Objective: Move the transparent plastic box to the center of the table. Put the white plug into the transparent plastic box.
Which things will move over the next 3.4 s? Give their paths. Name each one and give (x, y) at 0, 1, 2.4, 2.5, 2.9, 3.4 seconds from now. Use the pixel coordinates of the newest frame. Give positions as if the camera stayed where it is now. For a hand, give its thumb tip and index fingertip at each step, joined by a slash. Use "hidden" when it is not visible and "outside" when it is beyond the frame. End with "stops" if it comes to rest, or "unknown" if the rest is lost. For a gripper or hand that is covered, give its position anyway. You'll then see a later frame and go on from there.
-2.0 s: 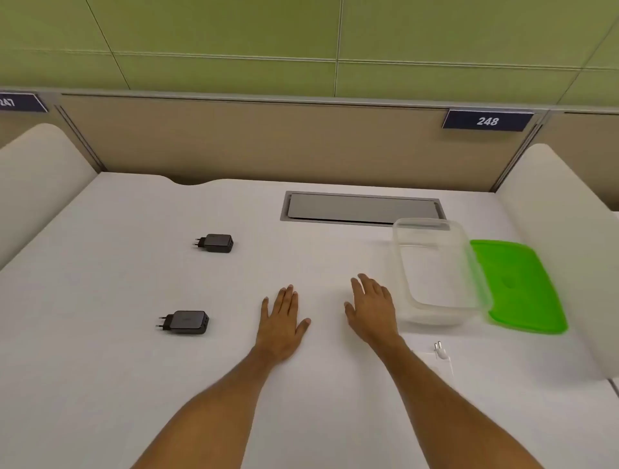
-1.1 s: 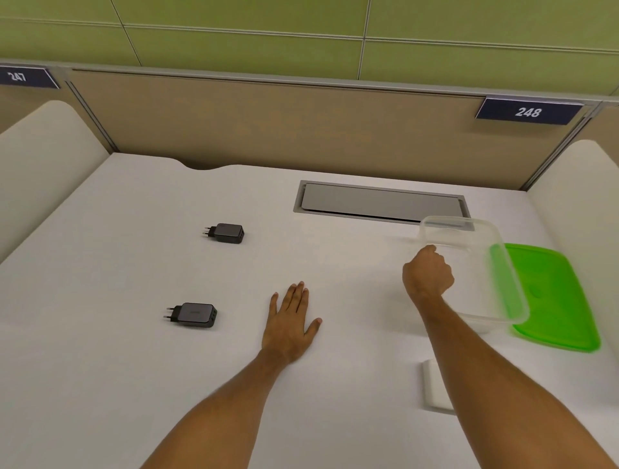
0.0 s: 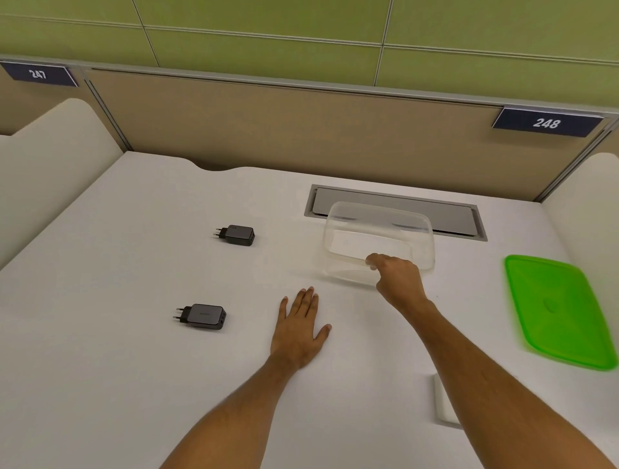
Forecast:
white plug: (445, 400) (445, 400) (441, 379) (435, 366) (411, 286) (383, 245)
right hand: (391, 276)/(370, 259) (425, 313)/(432, 310) (420, 361)/(440, 350) (414, 346)/(435, 336) (391, 274)/(413, 256) (371, 242)/(389, 228)

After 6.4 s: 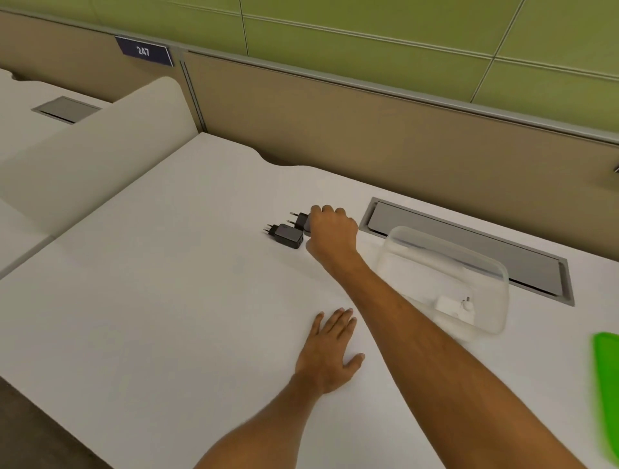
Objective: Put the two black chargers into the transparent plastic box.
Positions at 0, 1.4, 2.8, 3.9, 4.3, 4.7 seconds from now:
black charger: (306, 222) (398, 267) (408, 268) stops
black charger: (286, 235) (286, 235) (283, 234) (387, 228) (415, 271) (401, 285)
right hand: (320, 236)/(317, 221) (410, 267)/(409, 258) (298, 243)/(296, 233) (415, 246)/(409, 237) (429, 282)/(426, 274) (418, 292)/(412, 285)

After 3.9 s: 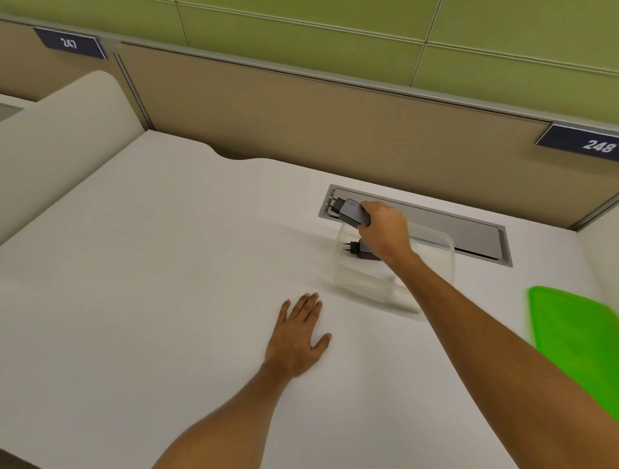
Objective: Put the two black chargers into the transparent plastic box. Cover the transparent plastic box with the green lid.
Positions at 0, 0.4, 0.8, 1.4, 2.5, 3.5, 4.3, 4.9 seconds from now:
black charger: (352, 212) (384, 252) (373, 267) (382, 279) stops
green lid: (578, 346) (578, 346) (578, 346) (578, 346) outside outside outside (538, 255)
left hand: (332, 333)/(323, 300) (335, 334)/(326, 301) (335, 334)/(326, 301) (334, 335)/(326, 302) (335, 338)/(325, 303) (337, 335)/(323, 303) (380, 260)/(362, 224) (348, 221)/(351, 205)
right hand: (379, 227)/(374, 220) (394, 261)/(392, 254) (386, 272)/(380, 266) (425, 248)/(415, 250) (565, 395)/(575, 394) (582, 380)/(591, 377) (554, 226)/(566, 219) (496, 210)/(498, 202)

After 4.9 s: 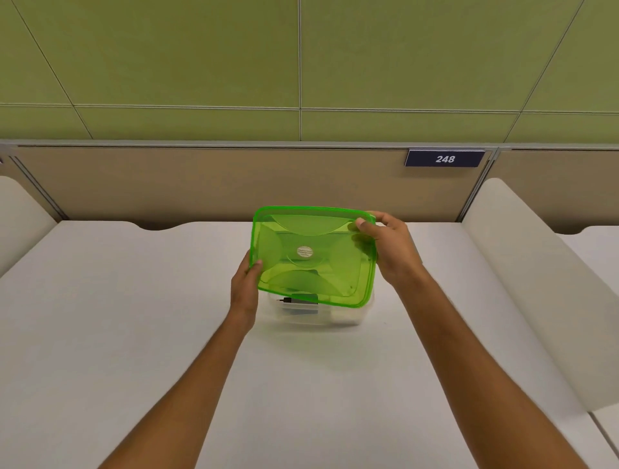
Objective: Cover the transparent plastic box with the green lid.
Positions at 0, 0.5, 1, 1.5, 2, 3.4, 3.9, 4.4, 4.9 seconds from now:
green lid: (312, 255) (315, 257) (321, 273) (317, 282) (317, 287) stops
left hand: (260, 263)/(260, 249) (267, 270)/(263, 258) (279, 280)/(279, 275) (277, 294)/(275, 294) (261, 283)/(268, 304) (271, 250)/(272, 259) (278, 246)/(275, 260) stops
right hand: (357, 225)/(357, 218) (361, 245)/(363, 227) (356, 264)/(365, 249) (352, 269)/(360, 253) (351, 273)/(362, 258) (352, 269)/(362, 257) (352, 270)/(362, 257) (352, 254)/(359, 263) (356, 256)/(357, 265)

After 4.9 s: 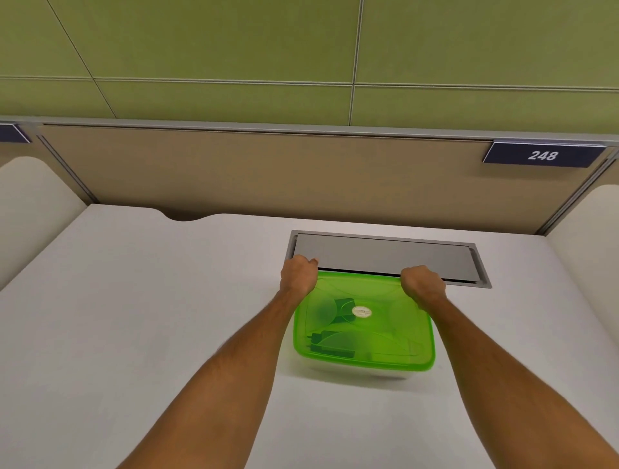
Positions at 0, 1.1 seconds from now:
left hand: (316, 259)/(311, 276) (321, 165)/(300, 146)
right hand: (408, 276)/(408, 286) (454, 182)/(469, 196)

